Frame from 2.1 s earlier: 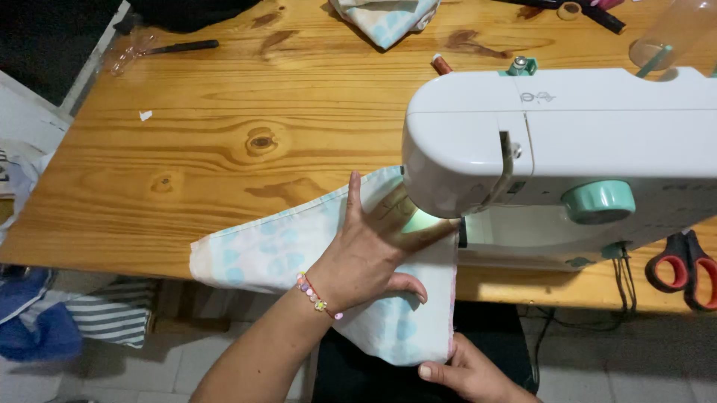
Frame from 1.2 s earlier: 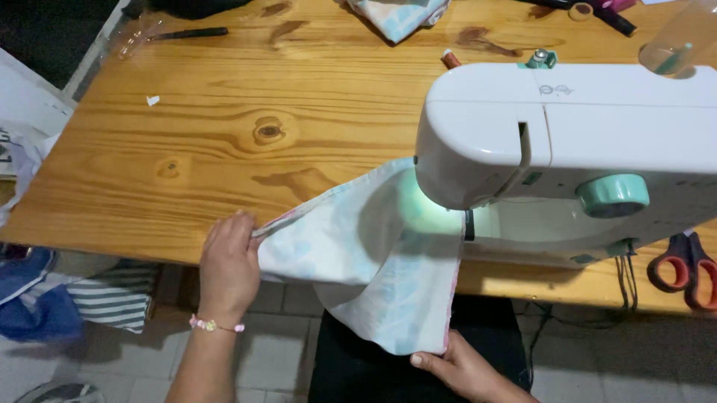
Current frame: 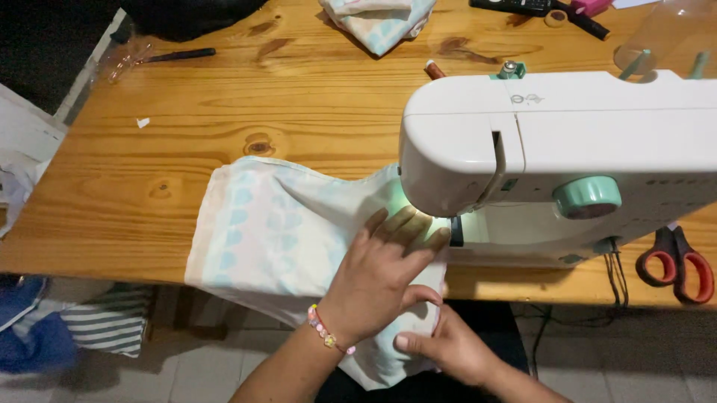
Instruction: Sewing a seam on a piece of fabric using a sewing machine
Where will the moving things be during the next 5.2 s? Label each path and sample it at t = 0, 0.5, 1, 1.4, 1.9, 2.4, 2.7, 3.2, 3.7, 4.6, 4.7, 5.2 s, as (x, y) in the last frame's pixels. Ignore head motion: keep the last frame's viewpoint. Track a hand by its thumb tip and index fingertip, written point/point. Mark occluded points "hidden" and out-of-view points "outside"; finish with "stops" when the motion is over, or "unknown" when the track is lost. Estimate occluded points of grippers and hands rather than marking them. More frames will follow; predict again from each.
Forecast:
left hand: (446, 304)/(445, 236) (449, 309)/(447, 234) (445, 301)/(451, 228) (443, 300)/(449, 226) (446, 319)/(447, 233) (436, 316)/(446, 234) stops
right hand: (397, 341)/(397, 327) (406, 388)/(386, 354) (412, 392)/(392, 357) (412, 392)/(393, 365) (413, 393)/(395, 372) (415, 392)/(399, 371) (414, 391)/(400, 369) (414, 393)/(405, 379) (414, 392)/(402, 386) (414, 393)/(399, 382) (415, 393)/(405, 388) (415, 392)/(398, 375)

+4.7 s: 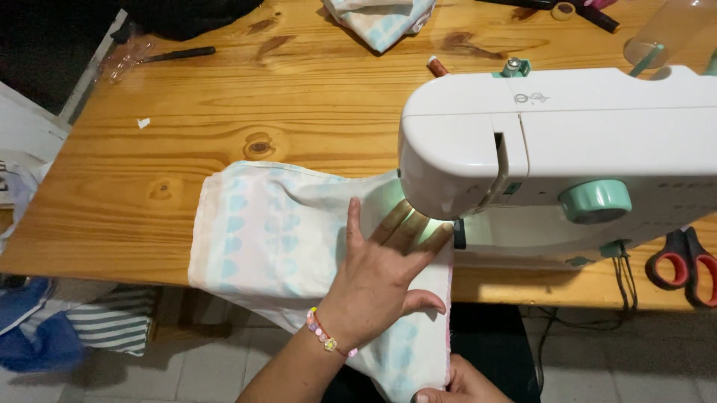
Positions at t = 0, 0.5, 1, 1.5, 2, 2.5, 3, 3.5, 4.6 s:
left hand: (440, 315)/(449, 230) (440, 316)/(448, 228) (439, 323)/(447, 238) (439, 316)/(449, 233) (436, 311)/(449, 228) (441, 315)/(449, 227) (444, 327)/(447, 238) (440, 317)/(448, 233) (442, 329)/(445, 238)
right hand: (416, 398)/(406, 392) (417, 397)/(400, 379) (420, 396)/(405, 383) (420, 396)/(403, 379) (420, 395)/(404, 380) (419, 393)/(409, 381) (419, 391)/(415, 388) (418, 389)/(413, 385) (419, 387)/(408, 379)

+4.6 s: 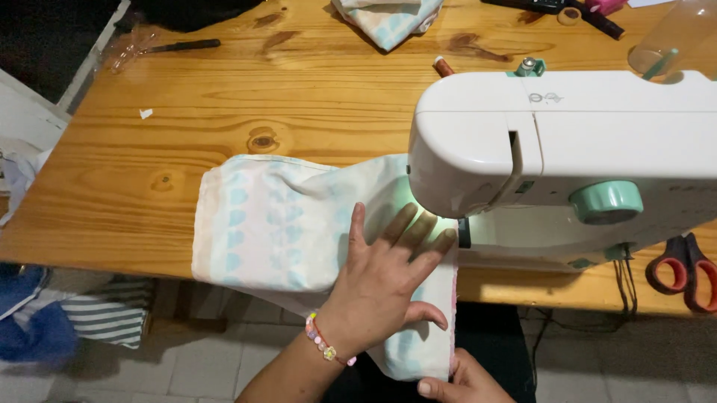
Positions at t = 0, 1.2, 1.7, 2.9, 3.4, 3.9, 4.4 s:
white fabric piece with pastel heart print: (336, 245) (335, 244) (336, 243) (338, 240) (413, 227) (469, 233) (362, 258)
left hand: (445, 327)/(451, 236) (439, 311)/(458, 226) (442, 305)/(459, 223) (442, 312)/(457, 225) (369, 236)/(371, 209) (345, 217)/(339, 236) (219, 157)/(222, 168)
right hand: (419, 385)/(408, 377) (418, 382)/(402, 366) (418, 380)/(401, 363) (420, 374)/(405, 363) (468, 360)/(474, 374) (506, 369)/(510, 363) (444, 382)/(439, 388)

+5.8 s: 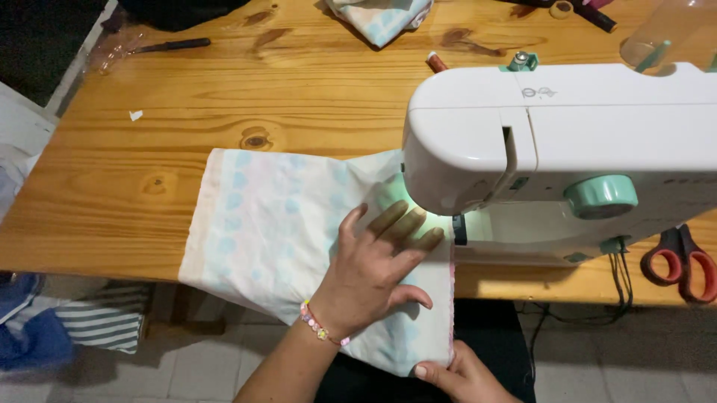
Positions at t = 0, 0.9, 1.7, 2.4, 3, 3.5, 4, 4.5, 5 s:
left hand: (436, 305)/(439, 238) (441, 298)/(446, 231) (448, 319)/(449, 232) (448, 308)/(449, 225) (446, 301)/(452, 221) (446, 317)/(450, 231) (446, 311)/(451, 227) (442, 306)/(450, 220) (446, 324)/(451, 237)
right hand: (415, 368)/(404, 364) (415, 370)/(401, 356) (415, 370)/(409, 370) (415, 370)/(403, 363) (417, 371)/(402, 359) (417, 372)/(412, 368) (417, 373)/(403, 363) (418, 376)/(411, 372) (417, 371)/(422, 375)

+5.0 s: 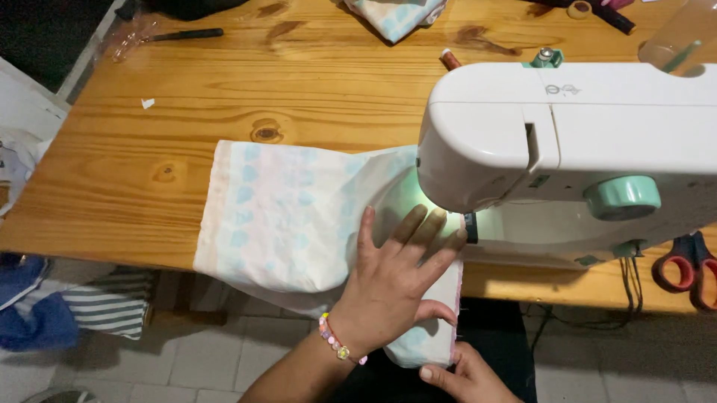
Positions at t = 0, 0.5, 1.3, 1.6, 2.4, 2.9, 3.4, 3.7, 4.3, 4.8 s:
left hand: (453, 323)/(462, 236) (453, 318)/(462, 232) (452, 311)/(464, 225) (449, 307)/(463, 221) (447, 304)/(469, 221) (450, 320)/(457, 234) (446, 314)/(458, 230) (446, 311)/(458, 227) (447, 305)/(459, 220) (442, 319)/(459, 232)
right hand: (421, 370)/(425, 374) (422, 370)/(416, 371) (420, 372)/(409, 364) (421, 372)/(405, 353) (420, 371)/(411, 366) (420, 366)/(409, 358) (421, 367)/(408, 359) (420, 368)/(409, 360) (420, 368)/(409, 363) (420, 368)/(405, 350)

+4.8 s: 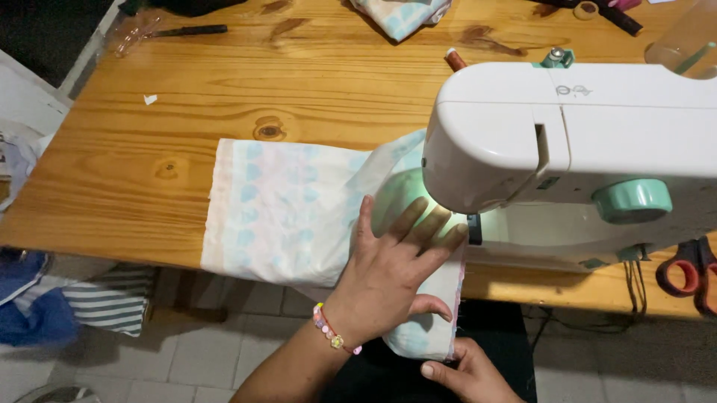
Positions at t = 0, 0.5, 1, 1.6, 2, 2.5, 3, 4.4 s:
white fabric piece with pastel heart print: (345, 226) (345, 227) (345, 226) (346, 228) (358, 228) (333, 240) (337, 230) (339, 243)
left hand: (445, 319)/(464, 232) (450, 311)/(465, 226) (448, 303)/(470, 219) (376, 235)/(354, 179) (231, 216)/(225, 222) (201, 129)/(203, 131) (209, 165)/(203, 176) (452, 314)/(461, 239)
right hand: (421, 368)/(406, 350) (424, 368)/(409, 349) (423, 368)/(408, 354) (424, 362)/(411, 342) (429, 334)/(427, 338) (417, 345)/(414, 358) (408, 338)/(407, 346) (423, 392)/(402, 363)

